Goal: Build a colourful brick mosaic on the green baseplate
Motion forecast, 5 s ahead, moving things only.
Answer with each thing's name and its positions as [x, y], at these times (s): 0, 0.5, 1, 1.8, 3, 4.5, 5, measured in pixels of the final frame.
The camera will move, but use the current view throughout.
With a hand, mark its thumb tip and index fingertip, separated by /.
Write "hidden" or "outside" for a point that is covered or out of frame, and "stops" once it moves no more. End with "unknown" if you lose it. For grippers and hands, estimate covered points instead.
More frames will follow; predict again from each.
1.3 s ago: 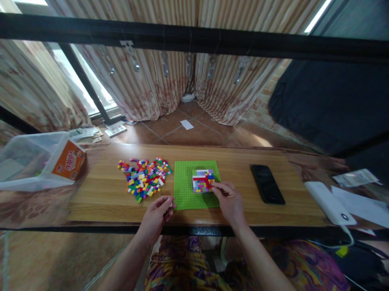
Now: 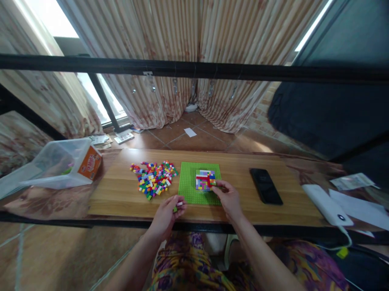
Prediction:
lime green brick: [175, 210] [190, 216] hidden hidden hidden hidden hidden
left hand: [181, 196]/[183, 200] [189, 201]/[195, 203] [202, 211]/[202, 219] [188, 199]/[187, 204] [185, 195]/[184, 205] [195, 197]/[193, 205] [204, 199]/[199, 208]
right hand: [213, 186]/[214, 183] [198, 213]/[192, 206] [202, 214]/[198, 217] [216, 204]/[212, 201] [208, 180]/[208, 178] [214, 194]/[210, 189] [203, 203]/[198, 197]

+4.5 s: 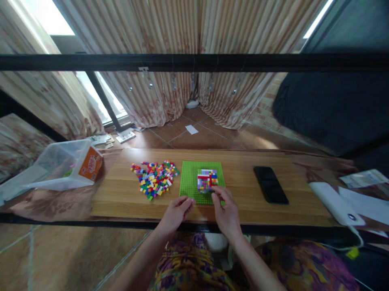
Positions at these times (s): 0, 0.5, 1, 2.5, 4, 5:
left hand: [196, 198]/[194, 206] [206, 200]/[201, 208] [203, 202]/[200, 210] [195, 199]/[194, 206] [187, 194]/[194, 200] [197, 200]/[200, 206]
right hand: [216, 194]/[212, 188] [204, 203]/[199, 197] [204, 205]/[200, 204] [208, 179]/[207, 179] [217, 187]/[214, 185] [204, 208]/[199, 208]

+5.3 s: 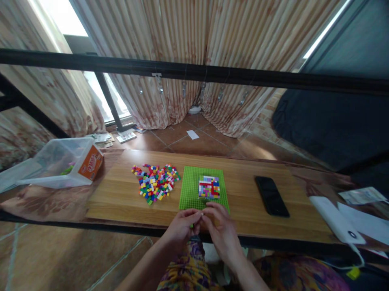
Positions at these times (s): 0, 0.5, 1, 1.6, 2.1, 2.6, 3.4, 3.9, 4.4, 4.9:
lime green brick: [192, 226] hidden hidden hidden hidden [195, 202] [203, 205] [207, 202] [210, 203] [203, 189]
left hand: [204, 213]/[202, 219] [199, 199]/[199, 197] [209, 202]/[211, 192] [213, 203]/[215, 191] [213, 203]/[214, 192] [185, 182]/[200, 186] [206, 206]/[204, 203] [206, 207]/[207, 199] [208, 205]/[212, 208] [202, 190]/[204, 192]
right hand: [205, 215]/[201, 214] [214, 191]/[211, 191] [214, 188]/[211, 189] [214, 187]/[215, 187] [213, 187]/[214, 187] [213, 196]/[208, 196] [206, 208]/[202, 207] [210, 205]/[211, 205] [213, 199]/[212, 202] [219, 200]/[217, 200]

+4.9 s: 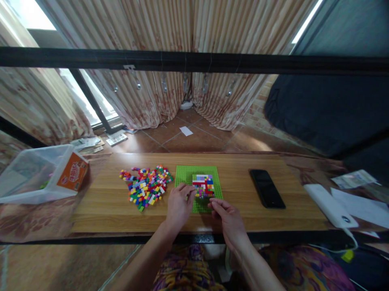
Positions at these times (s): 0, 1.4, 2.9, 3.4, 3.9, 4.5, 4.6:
left hand: [195, 191]/[197, 193] [197, 186]/[195, 174] [193, 219]/[198, 209] [161, 210]/[163, 200] [148, 201]/[149, 197] [145, 202]/[146, 200] [145, 202]/[148, 201]
right hand: [212, 201]/[211, 200] [203, 182]/[203, 172] [229, 201]/[229, 194] stops

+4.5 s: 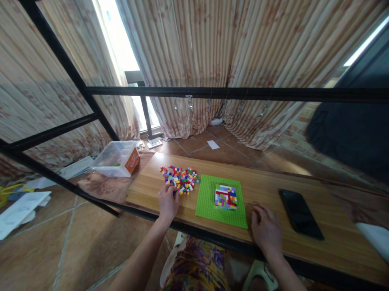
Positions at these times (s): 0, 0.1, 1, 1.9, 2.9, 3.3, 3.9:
magenta brick: hidden hidden hidden [246, 240] [245, 233] [240, 226] [231, 199]
left hand: [177, 192]/[178, 191] [177, 192]/[179, 191] [230, 249]/[228, 248] [224, 197]/[226, 201] [224, 201]/[226, 199] [223, 204]/[227, 198] [211, 204]/[213, 193]
right hand: [253, 213]/[252, 208] [253, 213]/[252, 209] [228, 244]/[230, 249] [248, 238]/[242, 235] [249, 231]/[243, 227] [243, 226]/[239, 225] [233, 200]/[230, 199]

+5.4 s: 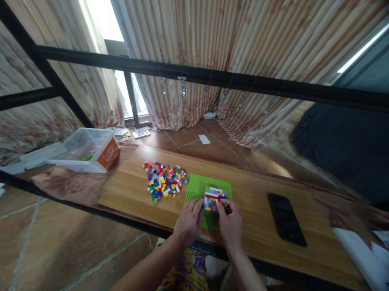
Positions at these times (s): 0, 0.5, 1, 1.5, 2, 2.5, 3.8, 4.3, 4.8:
long white brick: hidden hidden hidden hidden [191, 211] [171, 204] [183, 229] [200, 251] [205, 230]
small pink brick: hidden hidden hidden hidden [197, 208] [175, 201] [186, 224] [206, 251] hidden
left hand: [201, 212]/[206, 200] [198, 212]/[203, 201] [164, 198]/[165, 193] [166, 195]/[166, 192] [191, 214]/[193, 213] [171, 208]/[171, 205] [183, 227]/[184, 227] [198, 252]/[200, 251] [203, 226]/[204, 206]
right hand: [219, 202]/[220, 201] [219, 202]/[219, 202] [243, 226]/[240, 224] [242, 235]/[240, 231] [212, 228]/[209, 222] [198, 236]/[194, 230] [187, 226]/[185, 232] [210, 248]/[203, 256] [215, 202]/[211, 203]

